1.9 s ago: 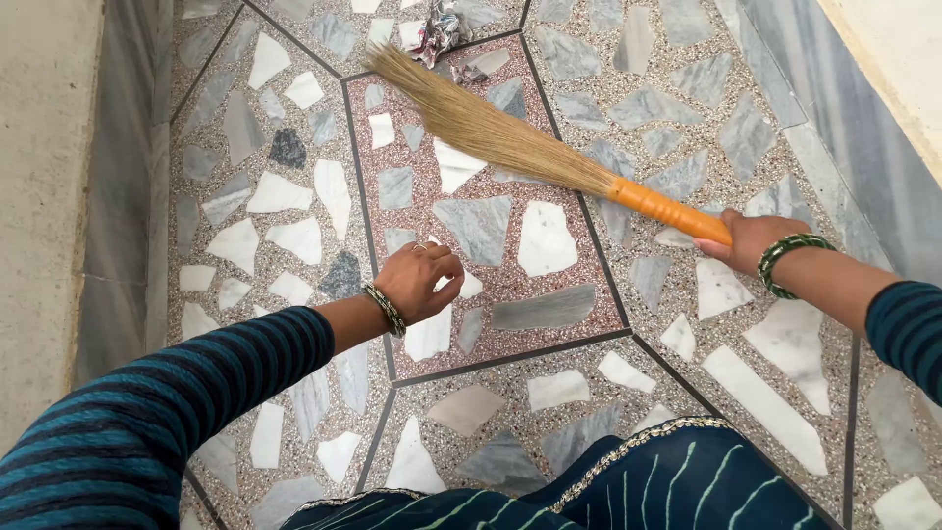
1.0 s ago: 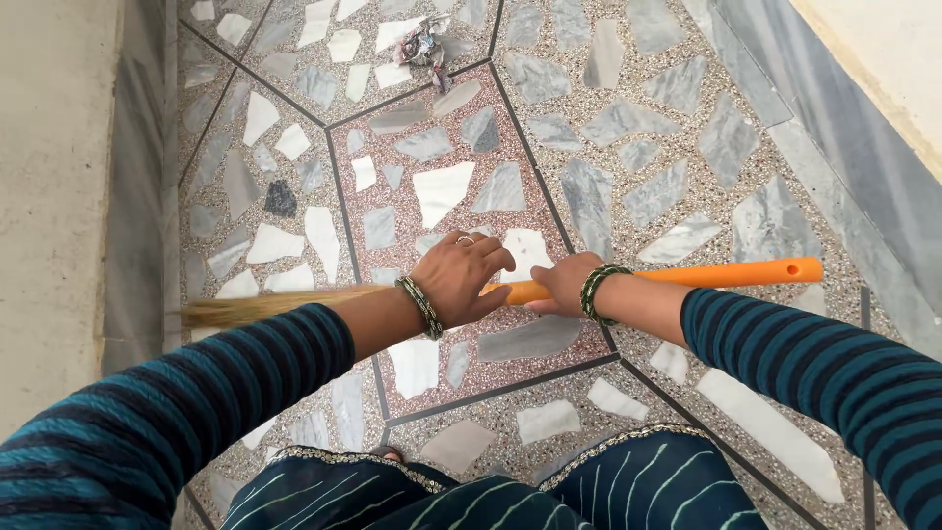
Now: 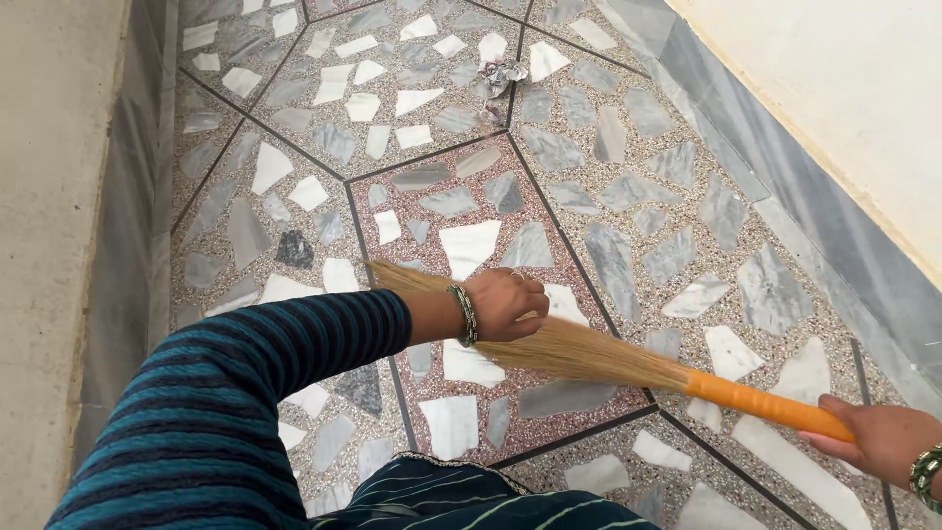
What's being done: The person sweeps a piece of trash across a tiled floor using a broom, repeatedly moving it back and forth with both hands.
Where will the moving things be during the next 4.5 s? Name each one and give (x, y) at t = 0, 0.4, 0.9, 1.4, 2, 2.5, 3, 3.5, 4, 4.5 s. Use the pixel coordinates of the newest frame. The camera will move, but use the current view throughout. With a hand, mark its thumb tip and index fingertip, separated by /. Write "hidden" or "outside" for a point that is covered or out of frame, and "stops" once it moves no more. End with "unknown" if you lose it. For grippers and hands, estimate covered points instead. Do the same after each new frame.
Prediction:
grass broom with orange handle: (670, 377) (626, 215) (492, 358) (543, 223) (752, 319) (825, 324) (670, 270) (753, 269) (687, 220) (608, 233)
left hand: (539, 323)/(533, 316) (520, 328)/(515, 321) (537, 327)/(529, 320) (529, 334)/(521, 326) (594, 342)/(584, 333) (626, 352)/(615, 341) (623, 344)/(612, 333) (587, 330)/(595, 308) (563, 345)/(576, 323) (559, 345)/(572, 323)
right hand: (806, 439)/(830, 426) (714, 285)/(747, 278) (588, 377)/(608, 353) (619, 295)/(646, 286) (880, 422)/(931, 428) (888, 467)/(938, 481) (705, 375)/(737, 386) (796, 392)/(821, 412) (708, 314)/(733, 334) (662, 318)/(681, 337)

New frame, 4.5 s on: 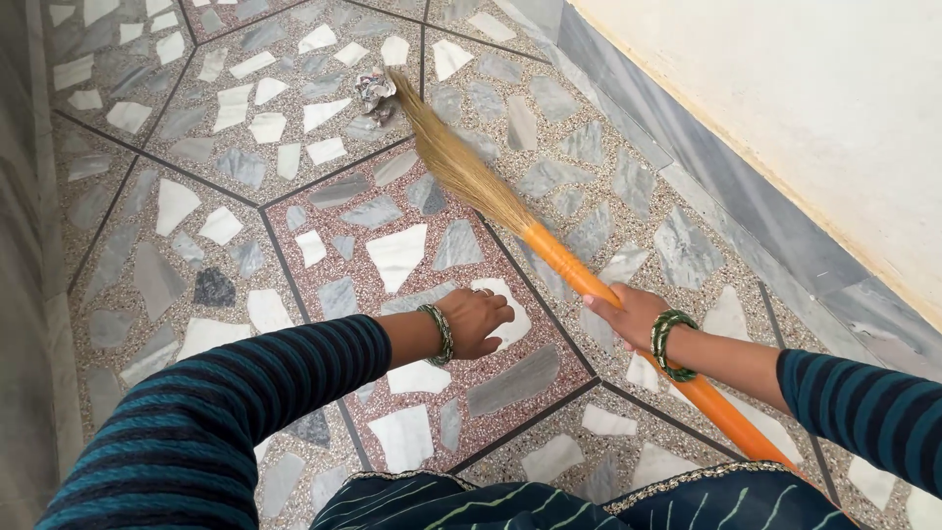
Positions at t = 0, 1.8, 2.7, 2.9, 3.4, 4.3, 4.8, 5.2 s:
grass broom with orange handle: (523, 224) hidden (503, 374) (516, 348) (428, 255) (332, 243) (283, 329) (351, 205)
crumpled paper trash: (377, 93) (289, 125) stops
left hand: (494, 342)/(503, 318) (449, 350)/(460, 325) (465, 373)/(458, 363) (474, 368)/(453, 359) (464, 332)/(450, 330) (405, 249)/(399, 272) (336, 282)/(338, 306) (276, 325)/(275, 358)

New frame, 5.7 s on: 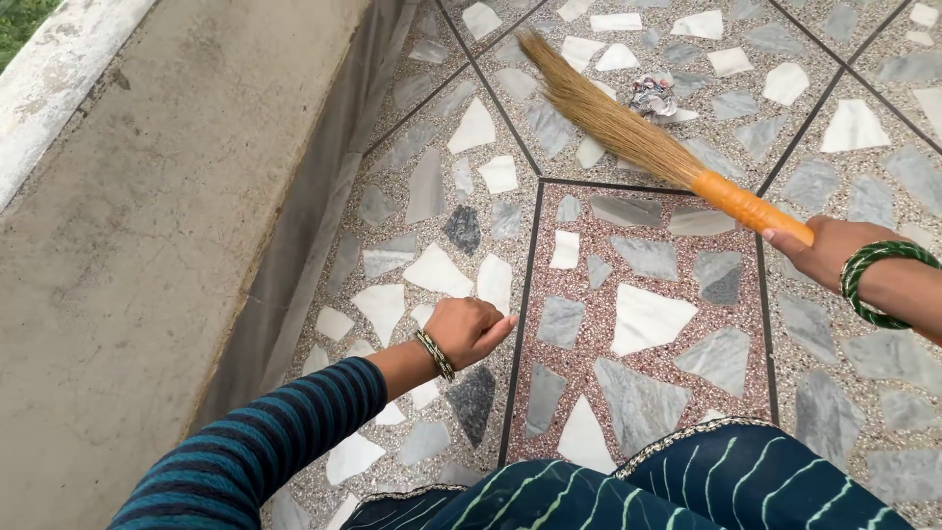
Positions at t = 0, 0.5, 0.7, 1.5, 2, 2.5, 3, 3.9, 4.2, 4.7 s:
grass broom with orange handle: (683, 172) (698, 385) (751, 293) (584, 312) (623, 183) (649, 267) (724, 287) (521, 252) (562, 203) (473, 234)
left hand: (512, 319)/(486, 336) (537, 342)/(512, 345) (541, 334)/(510, 337) (552, 331)/(536, 322) (546, 278)/(547, 260) (550, 269)/(548, 256) (579, 249)/(583, 235) (510, 235)/(522, 218) (538, 209)/(542, 196) (497, 210)/(500, 198)
right hand: (772, 242)/(818, 259) (838, 457)/(867, 433) (871, 378)/(918, 376) (682, 352)/(700, 333) (669, 240)/(694, 250) (737, 348)/(768, 348) (822, 363)/(865, 369) (608, 276)/(631, 252) (587, 229)/(617, 212) (534, 275)/(552, 282)

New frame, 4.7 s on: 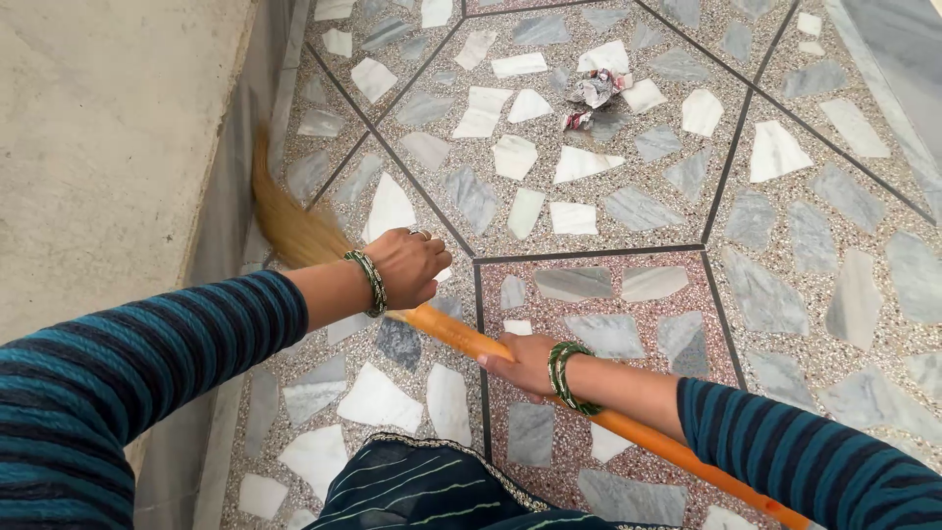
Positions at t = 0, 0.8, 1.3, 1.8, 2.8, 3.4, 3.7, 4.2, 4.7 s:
grass broom with orange handle: (409, 314) (577, 216) (566, 371) (660, 189) (508, 152) (621, 233) (686, 393) (672, 183) (897, 421)
crumpled paper trash: (596, 91) (596, 91) (596, 91) (596, 91) (596, 91) (596, 91) (596, 91) (620, 74) (533, 38)
left hand: (429, 281)/(430, 267) (436, 290)/(440, 277) (510, 292)/(499, 287) (486, 303)/(476, 301) (450, 316)/(447, 310) (502, 338)/(493, 331) (539, 349)/(535, 340) (556, 366)/(552, 356) (564, 358)/(554, 348)
right hand: (485, 346)/(507, 343) (631, 283)/(645, 303) (680, 418)/(696, 396) (747, 255)/(783, 258) (556, 198)/(589, 221) (706, 315)/(733, 323) (813, 467)/(836, 442) (756, 256)/(793, 255) outside

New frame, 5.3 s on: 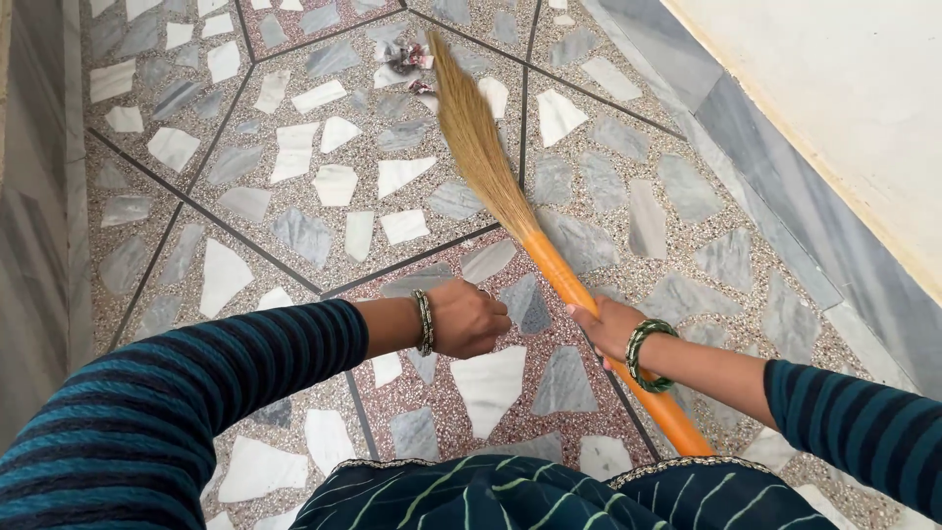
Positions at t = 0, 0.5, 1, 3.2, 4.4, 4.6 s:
grass broom with orange handle: (525, 228) (724, 238) (536, 118) (609, 274) (318, 196) (301, 152)
left hand: (491, 338)/(484, 329) (432, 321)/(424, 316) (462, 325)/(453, 321) (415, 321)/(409, 318) (264, 223)/(261, 221) (261, 228)/(254, 229)
right hand: (574, 308)/(597, 323) (744, 331)/(773, 329) (555, 162)/(570, 179) (698, 262)/(694, 245) (400, 156)/(408, 128) (385, 127)/(400, 99)

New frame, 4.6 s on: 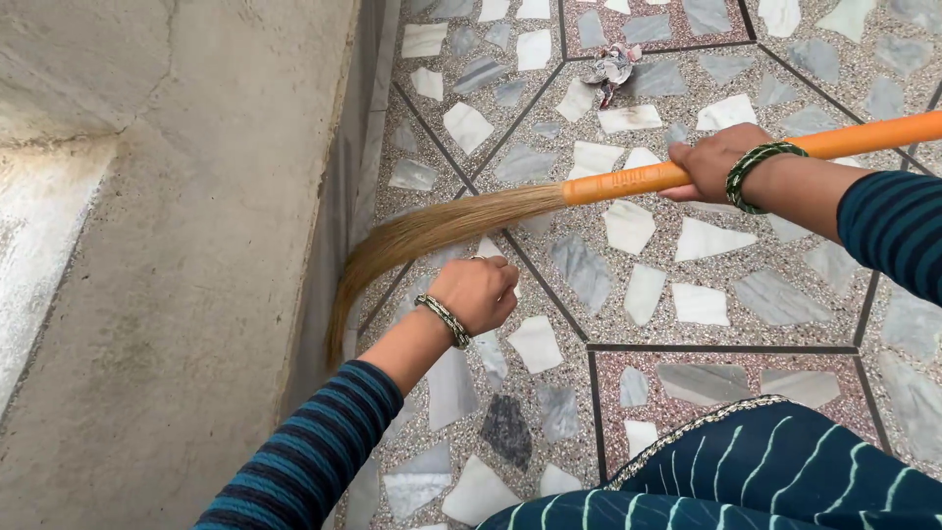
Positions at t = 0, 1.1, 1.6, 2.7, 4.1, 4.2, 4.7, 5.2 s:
grass broom with orange handle: (552, 197) (655, 215) (689, 232) (697, 196) (570, 135) (591, 124) (685, 110) (720, 306)
left hand: (511, 293)/(502, 289) (570, 300)/(564, 296) (573, 280)/(566, 275) (547, 276)/(541, 270) (555, 286)/(550, 282) (555, 286)/(550, 281) (570, 284)/(562, 281) (612, 278)/(606, 272)
right hand: (664, 202)/(690, 171) (747, 279)/(757, 280) (796, 275)/(809, 265) (795, 234)/(818, 236) (657, 163)/(664, 138) (664, 168)/(680, 148) (719, 161)/(744, 179) (842, 346)/(855, 324)

